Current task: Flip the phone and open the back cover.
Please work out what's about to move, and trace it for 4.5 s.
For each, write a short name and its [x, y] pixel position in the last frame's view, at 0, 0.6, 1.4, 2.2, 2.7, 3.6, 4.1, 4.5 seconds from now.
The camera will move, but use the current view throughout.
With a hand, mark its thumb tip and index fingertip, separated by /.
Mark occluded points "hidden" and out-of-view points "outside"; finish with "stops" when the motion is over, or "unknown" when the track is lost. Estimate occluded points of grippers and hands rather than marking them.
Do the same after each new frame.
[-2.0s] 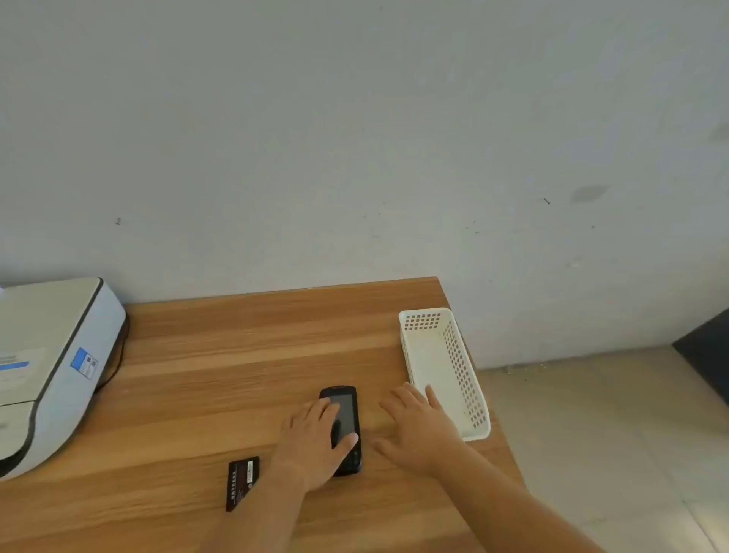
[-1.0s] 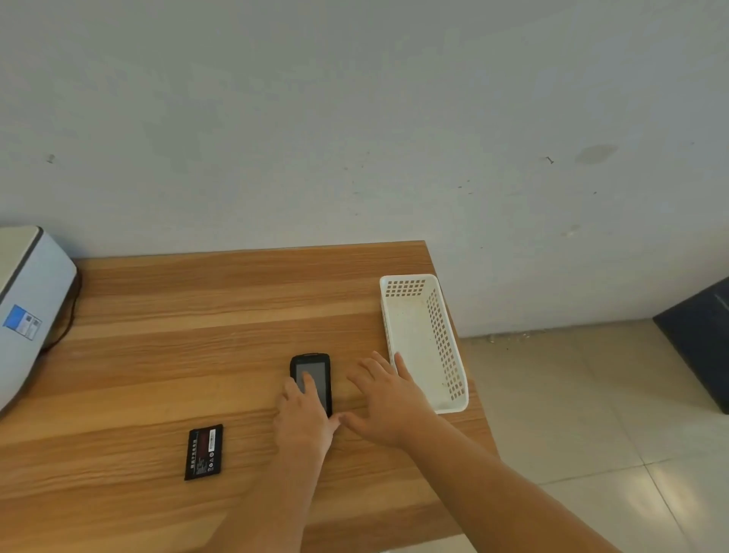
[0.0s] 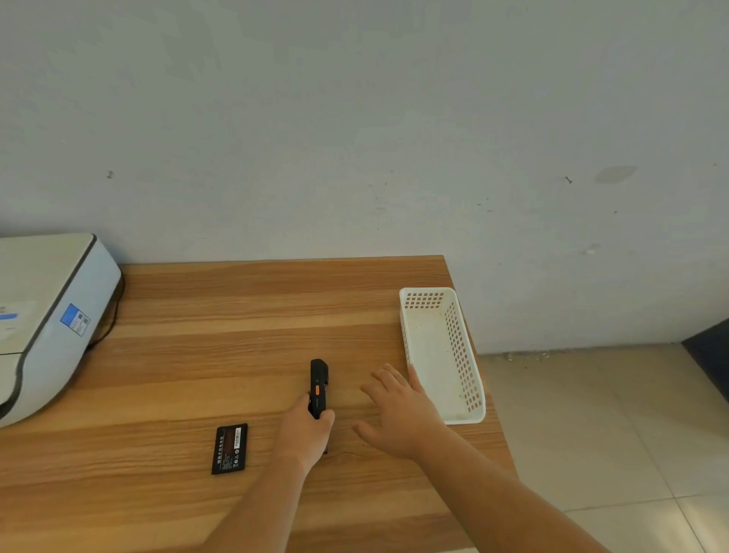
black phone back cover: hidden [309, 416] [325, 420] [319, 420] stops
left hand: [328, 411]/[328, 412] [310, 411]/[288, 379] [318, 417]/[302, 393] [292, 409]/[281, 385] [301, 404]/[292, 386] [307, 384]/[307, 375] stops
right hand: [354, 419]/[361, 378] [352, 417]/[359, 378] [353, 417]/[358, 384] [320, 418]/[332, 385] [329, 409]/[343, 377] [334, 387]/[336, 379] [333, 381]/[332, 378] [331, 382]/[330, 377]

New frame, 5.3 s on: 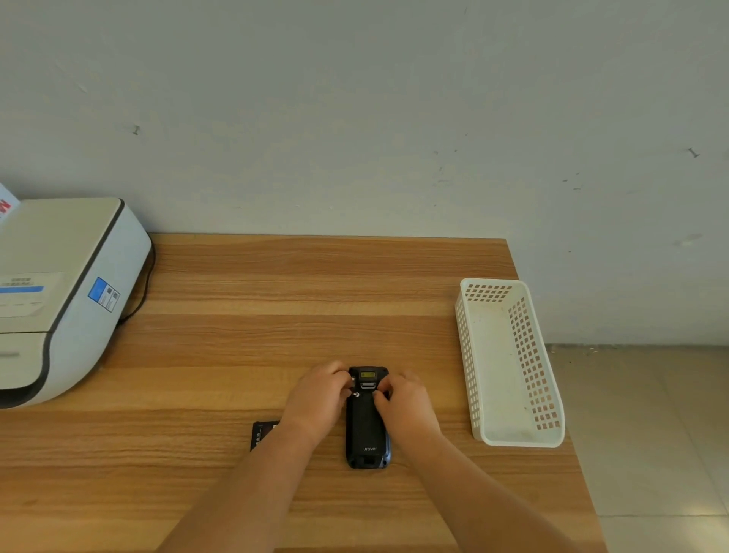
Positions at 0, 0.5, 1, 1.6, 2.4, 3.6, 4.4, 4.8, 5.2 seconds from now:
left hand: [351, 384]/[356, 375] [362, 405]/[356, 375] [356, 415]/[340, 389] [355, 417]/[338, 391] [362, 430]/[344, 397] [359, 413]/[353, 383] stops
right hand: [376, 387]/[378, 386] [356, 386]/[359, 369] [349, 381]/[362, 365] [351, 385]/[364, 361] [383, 396]/[383, 397] [382, 399]/[381, 388] [385, 391]/[380, 384] [388, 389]/[380, 380] [390, 403]/[385, 395]

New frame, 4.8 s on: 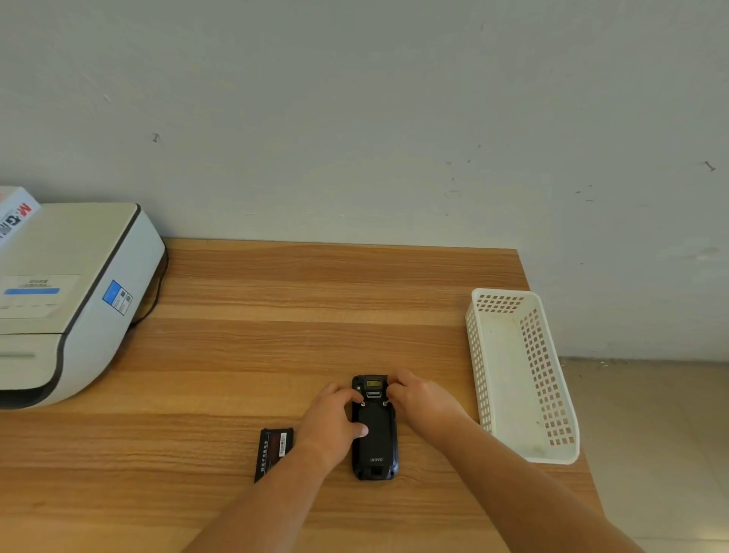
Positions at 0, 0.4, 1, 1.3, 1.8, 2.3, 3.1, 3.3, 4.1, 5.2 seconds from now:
black phone back cover: [375, 436] [375, 436] [375, 436] [375, 436] [375, 436] [375, 436] [375, 436] [375, 436] [375, 435] [366, 423]
left hand: [367, 422]/[363, 391] [367, 423]/[363, 391] [367, 422]/[363, 390] [367, 421]/[361, 391] [366, 420]/[361, 389] [364, 418]/[360, 388] [366, 419]/[361, 389] [367, 419]/[361, 390] [374, 420]/[356, 389] [358, 472]/[333, 414]
right hand: [397, 399]/[389, 390] [399, 414]/[394, 406] [408, 427]/[398, 414] [399, 406]/[388, 393] [393, 395]/[386, 404] [392, 399]/[386, 399] [389, 394]/[382, 398] [393, 400]/[390, 397] [375, 408]/[380, 393] [354, 427]/[375, 390]

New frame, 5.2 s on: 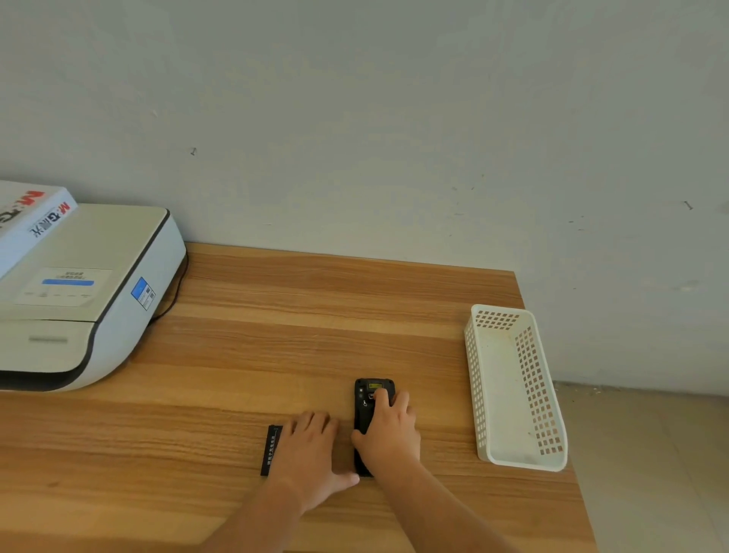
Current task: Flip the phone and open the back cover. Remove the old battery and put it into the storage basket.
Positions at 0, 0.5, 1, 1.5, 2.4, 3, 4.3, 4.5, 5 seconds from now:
black phone back cover: [369, 422] [379, 409] [421, 412] [425, 430] [437, 442] stops
black labeled battery: hidden [372, 440] [372, 440] [372, 440] [372, 440] [372, 440] [369, 424] [371, 421] [411, 413]
left hand: [360, 469]/[338, 414] [351, 453]/[331, 408] [355, 436]/[338, 417] [346, 448]/[334, 421] [345, 445]/[334, 419] [335, 447]/[326, 419] [335, 440]/[325, 420] [332, 441]/[322, 419] [354, 423]/[346, 401]
right hand: [357, 426]/[378, 393] [366, 411]/[387, 380] [410, 407]/[425, 385] [416, 429]/[427, 405] [373, 444]/[372, 410] [380, 452]/[362, 417] [364, 438]/[375, 410] [358, 439]/[378, 406] [401, 421]/[416, 389]

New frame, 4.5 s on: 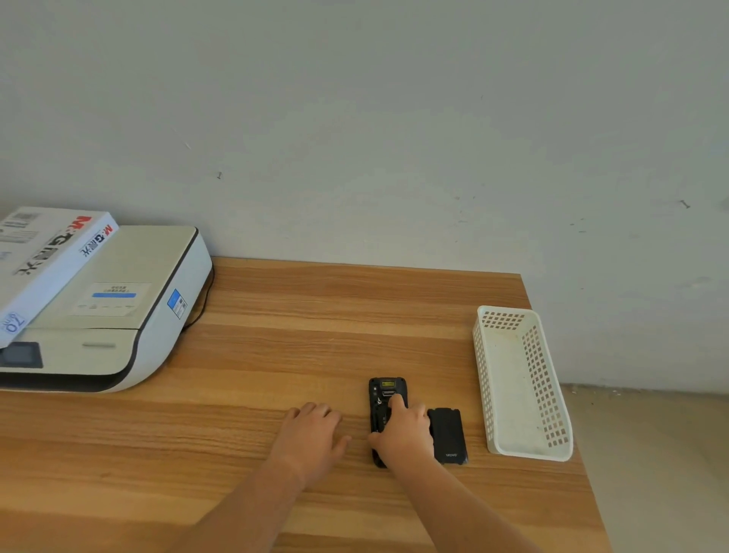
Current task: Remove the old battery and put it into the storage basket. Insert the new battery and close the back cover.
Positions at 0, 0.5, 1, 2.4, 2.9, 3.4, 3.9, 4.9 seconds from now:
black labeled battery: [385, 415] [421, 405] [523, 361] [503, 395] stops
left hand: [349, 432]/[340, 414] [369, 415]/[361, 396] [386, 415]/[378, 395] [373, 413]/[364, 397] [374, 396]/[363, 375] [352, 414]/[344, 395] [314, 453]/[308, 410] [304, 452]/[310, 401]
right hand: [373, 432]/[391, 402] [412, 413]/[426, 384] [507, 368]/[530, 343] [502, 382]/[512, 366] [445, 362]/[460, 343] [400, 424]/[409, 398] [403, 426]/[413, 396] [409, 433]/[412, 408]

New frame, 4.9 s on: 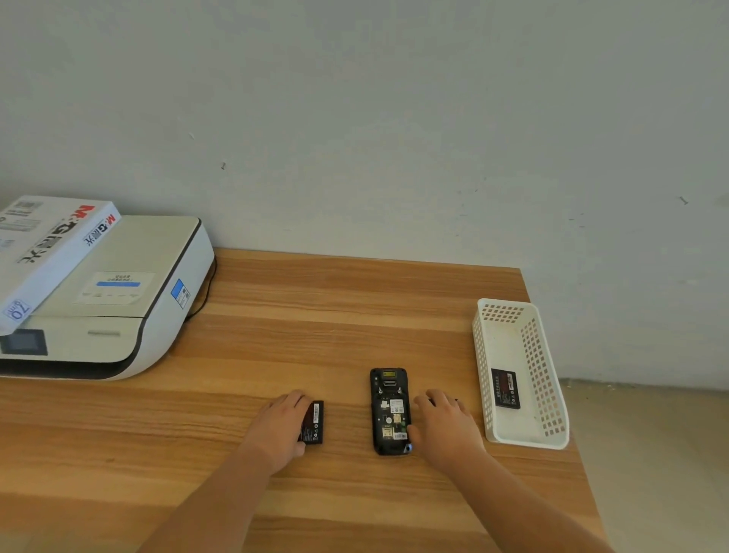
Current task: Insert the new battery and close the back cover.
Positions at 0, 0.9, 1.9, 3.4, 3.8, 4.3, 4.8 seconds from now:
black phone back cover: [453, 419] [453, 419] [453, 419] [437, 418] [441, 436] [416, 404] [398, 412]
black labeled battery: [311, 422] [398, 420] [396, 413] [392, 417] [392, 417] [392, 417] hidden
left hand: [306, 440]/[313, 390] [386, 439]/[388, 401] [387, 425]/[382, 393] [364, 414]/[356, 393] [358, 420]/[352, 389] [361, 417]/[356, 391] [365, 421]/[359, 397]
right hand: [410, 421]/[413, 397] [426, 424]/[425, 401] [417, 429]/[408, 405] [431, 422]/[441, 397] [437, 420]/[439, 403] [418, 387]/[416, 378] [396, 394]/[392, 383]

